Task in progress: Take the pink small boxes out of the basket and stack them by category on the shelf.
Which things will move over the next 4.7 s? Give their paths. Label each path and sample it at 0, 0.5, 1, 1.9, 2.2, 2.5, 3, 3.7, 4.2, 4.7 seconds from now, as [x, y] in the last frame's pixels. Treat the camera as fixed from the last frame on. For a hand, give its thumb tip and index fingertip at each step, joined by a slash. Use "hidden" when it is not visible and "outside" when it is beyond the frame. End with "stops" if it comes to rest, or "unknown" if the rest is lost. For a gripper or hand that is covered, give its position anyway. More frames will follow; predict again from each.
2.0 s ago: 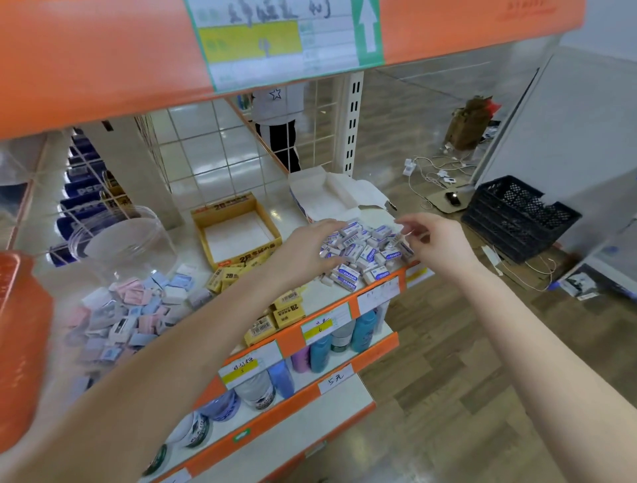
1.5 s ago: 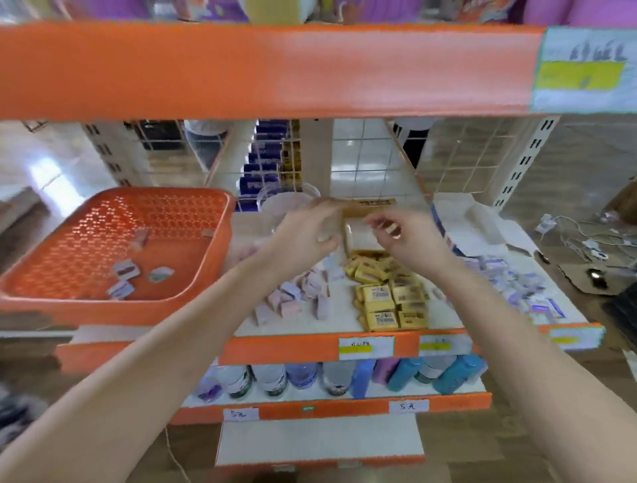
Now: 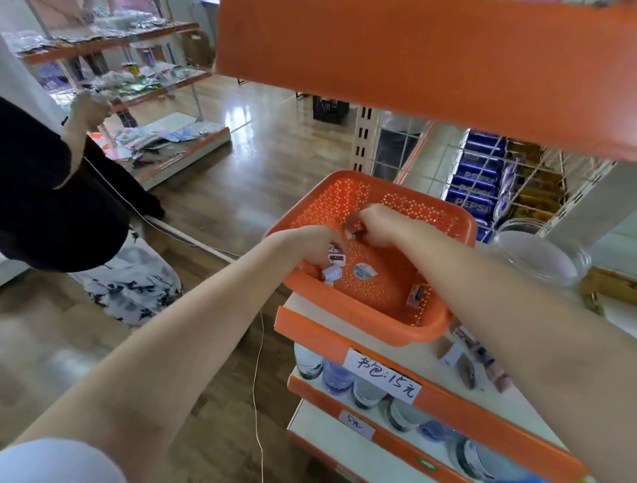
small white pencil sharpener: [336, 258] [351, 244] [535, 272] hidden hidden hidden hidden hidden hidden hidden
white eraser with blue stripe: [352, 231] [374, 235] [607, 273] outside outside outside hidden hidden hidden hidden
left hand: [323, 264]/[339, 253] [348, 252]/[350, 242] [516, 278]/[527, 262] outside outside outside outside outside outside outside
right hand: [363, 236]/[349, 231] [376, 238]/[376, 230] [575, 272]/[574, 259] outside outside outside outside outside outside outside

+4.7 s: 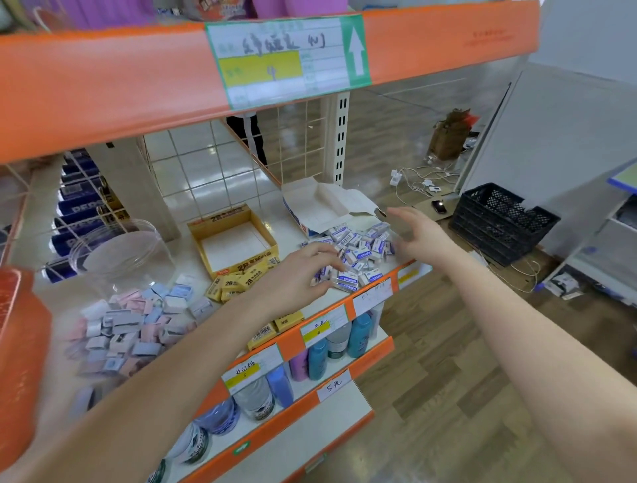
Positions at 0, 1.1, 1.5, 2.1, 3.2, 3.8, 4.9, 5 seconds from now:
white eraser with blue stripe: [28, 384] [28, 384] [28, 384] [28, 384] [22, 452] [20, 425] outside outside
left hand: [334, 279]/[348, 266] [116, 271]/[131, 262] outside outside outside outside outside outside
right hand: [397, 242]/[388, 209] [199, 238]/[183, 218] outside outside [4, 466]/outside [15, 435]/outside outside outside

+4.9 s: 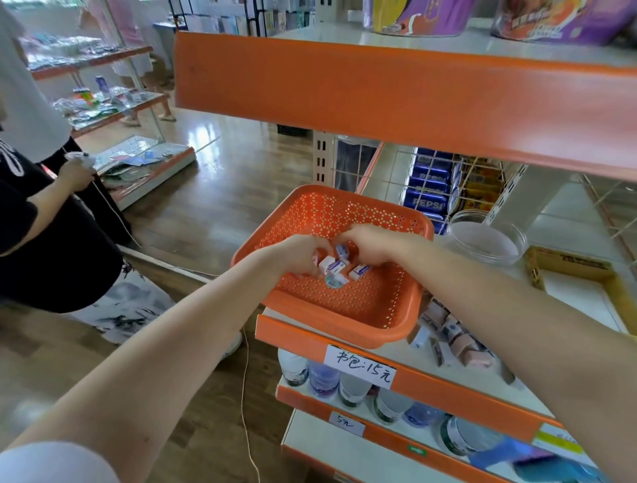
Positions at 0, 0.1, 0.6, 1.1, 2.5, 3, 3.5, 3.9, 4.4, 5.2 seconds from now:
small pale blue box: [326, 263] [325, 264] [382, 221] [474, 279] hidden hidden hidden hidden hidden hidden
white eraser with blue stripe: [341, 252] [344, 253] [420, 202] [504, 288] hidden hidden hidden hidden hidden hidden
white eraser with blue stripe: [336, 268] [336, 268] [336, 268] [336, 268] [336, 268] [343, 267] [338, 258] [443, 219] outside outside
white eraser with blue stripe: [359, 271] [359, 271] [359, 271] [359, 271] [359, 271] [359, 271] [358, 268] [482, 234] outside outside
left hand: [319, 274]/[329, 255] [320, 276]/[329, 257] [379, 227]/[383, 212] [467, 284]/[480, 266] [390, 225]/[409, 211] [341, 281]/[340, 262] [330, 271]/[350, 250] [430, 229]/[446, 214] outside outside
right hand: [354, 260]/[331, 244] [351, 265]/[333, 254] [418, 211]/[414, 201] [488, 292]/[481, 272] [444, 244]/[437, 229] [377, 251]/[363, 244] [368, 270]/[358, 262] [479, 246]/[479, 234] outside outside

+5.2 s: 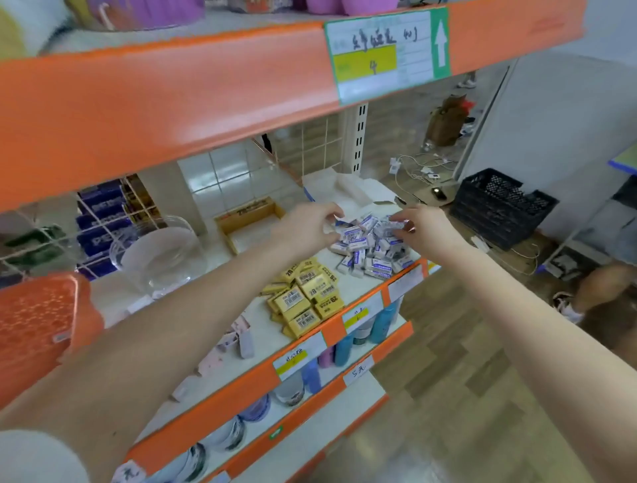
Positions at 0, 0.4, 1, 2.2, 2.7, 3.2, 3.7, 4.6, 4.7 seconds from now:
white eraser with blue stripe: [63, 352] [63, 352] [63, 352] outside outside [247, 250] [362, 246] hidden hidden
white eraser with blue stripe: [62, 337] [62, 337] [62, 337] [18, 353] outside [280, 245] [414, 235] hidden hidden
left hand: [339, 233]/[342, 214] [213, 221]/[219, 196] outside outside outside [236, 265]/[226, 260] [375, 256]/[366, 251] [379, 258]/[365, 250] [379, 259]/[364, 247]
right hand: [402, 231]/[394, 221] [289, 202]/[277, 197] [17, 325]/outside [33, 352]/[36, 340] [4, 303]/[4, 293] [286, 248]/[275, 237] [418, 248]/[404, 231] [408, 244]/[413, 233] [404, 243]/[405, 230]

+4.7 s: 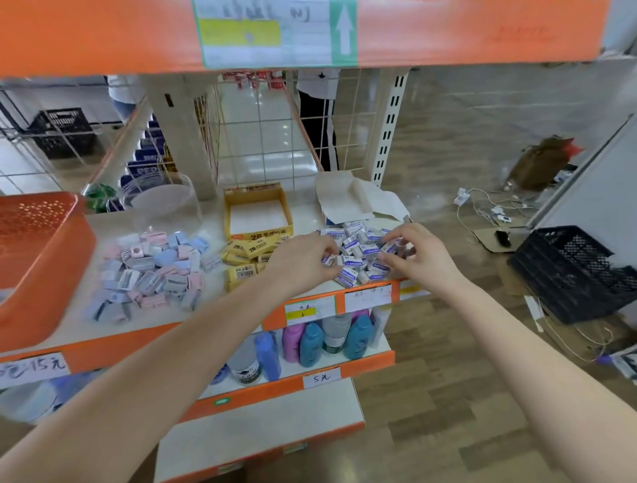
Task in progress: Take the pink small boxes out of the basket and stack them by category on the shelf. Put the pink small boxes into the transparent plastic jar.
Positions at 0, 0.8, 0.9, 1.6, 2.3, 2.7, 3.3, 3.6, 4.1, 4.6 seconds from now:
handful of small pink sharpeners: hidden hidden hidden hidden hidden hidden hidden [122, 277] [132, 265] [109, 194]
small pink and blue sharpeners: hidden hidden hidden hidden hidden hidden [170, 264] [168, 256] [175, 250] [170, 203]
left hand: [343, 264]/[336, 248] [171, 255]/[167, 232] [153, 263]/[147, 234] [142, 276]/[127, 240] [151, 282]/[139, 259] [147, 291]/[135, 267] [137, 289]/[127, 270] [138, 286]/[130, 267] [137, 273]/[132, 253] [127, 199]/[121, 182]
right hand: [377, 257]/[382, 244] [219, 230]/[211, 226] [192, 242]/[183, 230] [163, 273]/[144, 233] [174, 281]/[160, 258] [162, 283]/[152, 255] [168, 277]/[156, 260] [167, 269]/[153, 251] [173, 256]/[159, 247] [168, 207]/[163, 198]

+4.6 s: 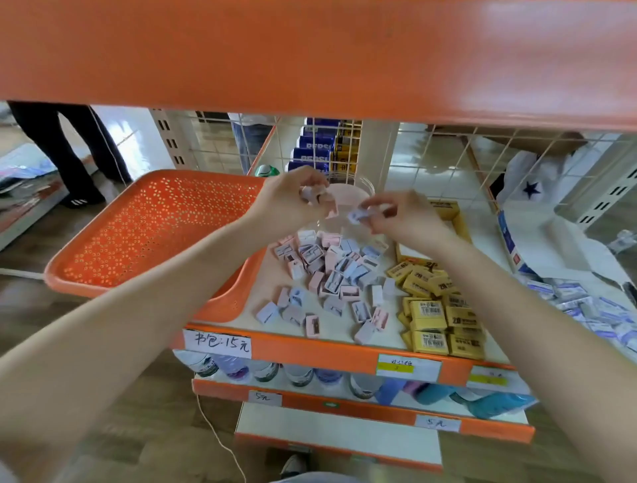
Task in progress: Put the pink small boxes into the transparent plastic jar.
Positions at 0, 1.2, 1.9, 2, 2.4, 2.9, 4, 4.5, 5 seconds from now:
handful of small pink sharpeners: [317, 195] [334, 212] hidden hidden hidden hidden hidden hidden hidden
small pink and blue sharpeners: [362, 213] [344, 213] hidden hidden hidden hidden hidden hidden hidden
small pastel pencil sharpener: hidden hidden hidden hidden hidden hidden [306, 278] [313, 247] [325, 183]
small pink pencil sharpener: hidden hidden hidden hidden hidden hidden [351, 260] [364, 230] [357, 181]
left hand: [333, 204]/[327, 185] [326, 202]/[336, 206] [322, 269]/[319, 229] [317, 270]/[304, 230] [318, 272]/[316, 246] [325, 289]/[324, 251] [315, 285]/[317, 278] [325, 247]/[329, 247] [332, 182]/[327, 181]
right hand: [362, 217]/[356, 206] [352, 194]/[349, 180] [334, 269]/[324, 229] [325, 269]/[320, 223] [328, 273]/[324, 243] [346, 284]/[329, 258] [344, 272]/[333, 255] [353, 244]/[344, 225] [350, 197]/[347, 177]

